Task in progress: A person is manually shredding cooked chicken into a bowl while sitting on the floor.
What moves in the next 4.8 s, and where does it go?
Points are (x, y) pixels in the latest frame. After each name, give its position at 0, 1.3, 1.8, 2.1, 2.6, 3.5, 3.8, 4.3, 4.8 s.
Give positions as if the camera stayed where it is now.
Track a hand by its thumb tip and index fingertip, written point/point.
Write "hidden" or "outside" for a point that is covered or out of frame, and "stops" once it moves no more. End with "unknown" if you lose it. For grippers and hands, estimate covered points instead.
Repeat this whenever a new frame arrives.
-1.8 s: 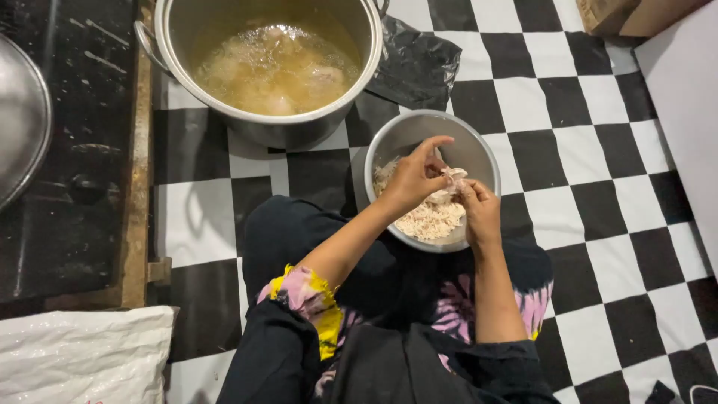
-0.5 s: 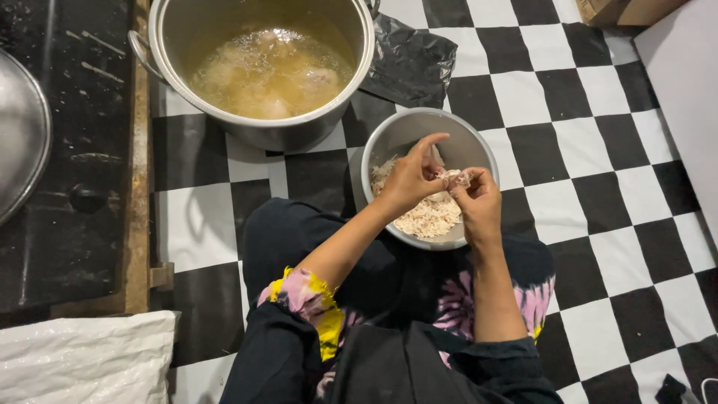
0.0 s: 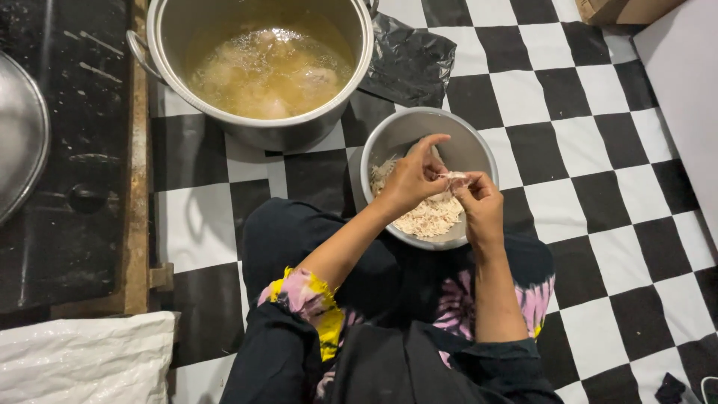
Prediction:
left hand: (446, 183)/(447, 139) (449, 182)/(451, 135) (446, 180)/(448, 131) (446, 177)/(446, 130) (448, 181)/(452, 131) (447, 181)/(447, 130) (429, 162)/(435, 126) (451, 189)/(448, 143) (452, 192)/(447, 143)
right hand: (454, 192)/(458, 179) (448, 183)/(461, 168) (447, 186)/(460, 171) (453, 181)/(453, 183) (453, 182)/(456, 179) (446, 184)/(461, 172) (473, 183)/(486, 169) (488, 174)/(494, 163) (495, 171)/(501, 162)

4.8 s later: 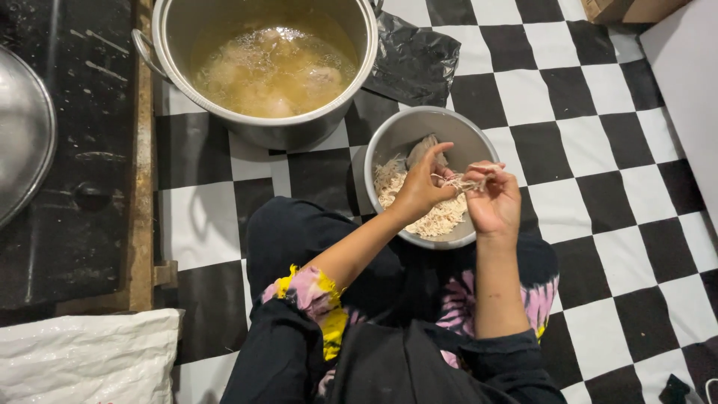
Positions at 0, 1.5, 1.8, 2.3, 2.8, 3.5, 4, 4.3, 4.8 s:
small piece of cooked chicken: (461, 182) (451, 177) (452, 180) (447, 171) (455, 180) stops
left hand: (455, 192)/(449, 143) (448, 184)/(443, 128) (446, 182)/(443, 130) (444, 175)/(441, 136) (449, 184)/(447, 139) (444, 181)/(441, 134) (449, 182)/(448, 134) (449, 184)/(446, 131) (446, 182)/(442, 131)
right hand: (497, 171)/(504, 162) (454, 194)/(465, 169) (472, 193)/(475, 176) (466, 191)/(463, 178) (458, 186)/(466, 172) (462, 193)/(461, 181) (457, 186)/(468, 171) (454, 185)/(464, 176) (463, 186)/(463, 179)

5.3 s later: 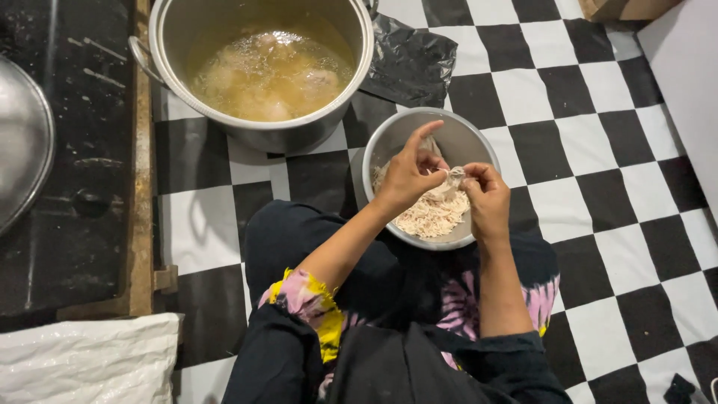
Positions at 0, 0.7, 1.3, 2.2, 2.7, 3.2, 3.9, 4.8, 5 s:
small piece of cooked chicken: (454, 176) (452, 190) (438, 181) (446, 173) (446, 176) (445, 178) stops
left hand: (442, 177)/(438, 122) (409, 165)/(415, 165) (430, 179)/(430, 147) (442, 178)/(437, 138) (443, 176)/(436, 137) (440, 180)/(432, 140) (443, 184)/(438, 147) (441, 184)/(437, 142) (441, 181)/(433, 138)
right hand: (463, 184)/(464, 170) (453, 206)/(443, 201) (447, 185)/(450, 175) (445, 186)/(455, 166) (443, 186)/(449, 173) (438, 186)/(449, 175) (447, 185)/(450, 172) (440, 192)/(447, 179) (453, 186)/(447, 178)

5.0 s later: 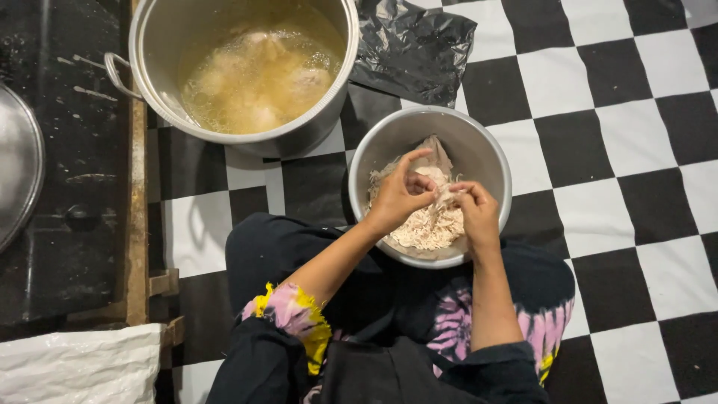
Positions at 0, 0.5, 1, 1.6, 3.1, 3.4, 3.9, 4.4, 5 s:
small piece of cooked chicken: (444, 196) (448, 193) (449, 194) (446, 196) (444, 195) (442, 193) (443, 193) (443, 192) (477, 196)
left hand: (435, 198)/(429, 149) (438, 200)/(432, 151) (439, 201)/(434, 153) (436, 199)/(433, 152) (438, 201)/(434, 152) (434, 197)/(428, 148) (432, 197)/(429, 149) (433, 196)/(429, 149) (424, 197)/(438, 193)
right hand: (455, 198)/(449, 190) (458, 196)/(459, 190) (453, 201)/(452, 184) (456, 199)/(451, 190) (442, 206)/(445, 191) (443, 201)/(447, 188) (437, 203)/(443, 188) (440, 198)/(441, 188) (484, 195)/(487, 187)

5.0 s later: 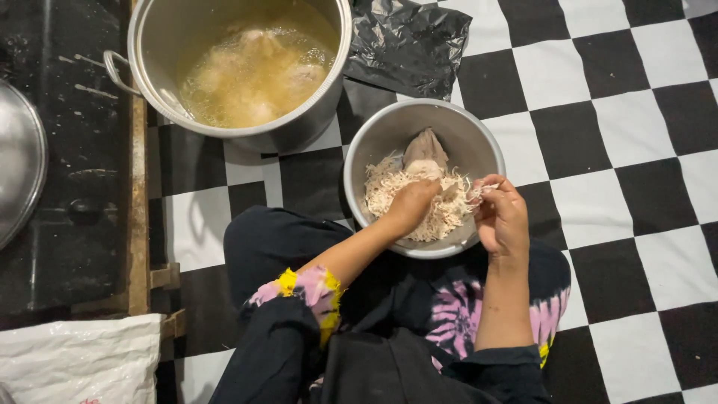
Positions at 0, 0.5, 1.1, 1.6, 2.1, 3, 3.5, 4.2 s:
small piece of cooked chicken: (479, 192) (430, 179) (434, 190) (438, 195) (444, 194) (433, 176) (434, 183) (432, 188)
left hand: (427, 194)/(441, 191) (421, 176)/(408, 149) (435, 195)/(414, 153) (434, 200)/(410, 151) (435, 201)/(416, 146) (425, 180)/(409, 147) (424, 188)/(407, 145) (428, 195)/(410, 142)
right hand: (485, 190)/(489, 182) (435, 191)/(440, 176) (436, 192)/(443, 178) (441, 198)/(443, 187) (456, 190)/(454, 174) (437, 183)/(441, 174) (445, 184)/(445, 174) (430, 194)/(435, 185)

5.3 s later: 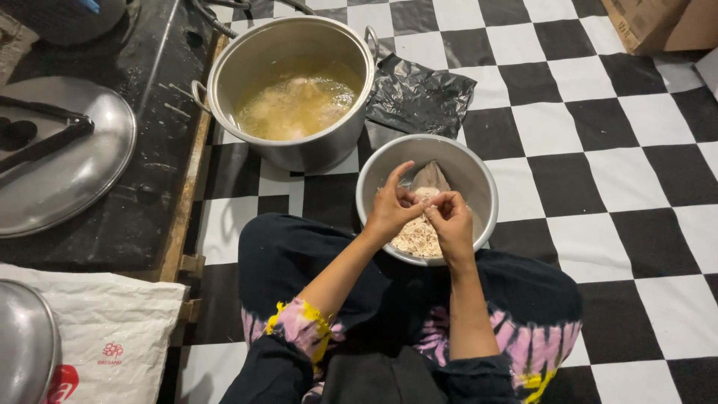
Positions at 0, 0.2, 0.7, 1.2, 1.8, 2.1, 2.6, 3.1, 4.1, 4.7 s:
small piece of cooked chicken: (427, 202) (432, 206) (433, 206) (431, 207) (433, 210) (442, 204) hidden hidden hidden hidden
large chunk of white chicken meat: (427, 193) (427, 193) (427, 193) (427, 193) (427, 193) (427, 193) (427, 193) (437, 211) (442, 210) (435, 212)
left hand: (427, 207)/(411, 162) (422, 207)/(407, 162) (422, 209)/(407, 164) (422, 212)/(410, 165) (422, 212)/(411, 164) (433, 209)/(432, 158) (412, 202)/(423, 187) (437, 227)/(440, 222) (450, 226)/(450, 206) (445, 225)/(451, 203)
right hand: (425, 211)/(431, 203) (443, 209)/(442, 196) (443, 212)/(442, 195) (438, 209)/(440, 198) (437, 213)/(439, 199) (445, 211)/(446, 201) (439, 207)/(437, 197) (463, 240)/(460, 225) (463, 221)/(468, 205) (454, 234)/(452, 211)

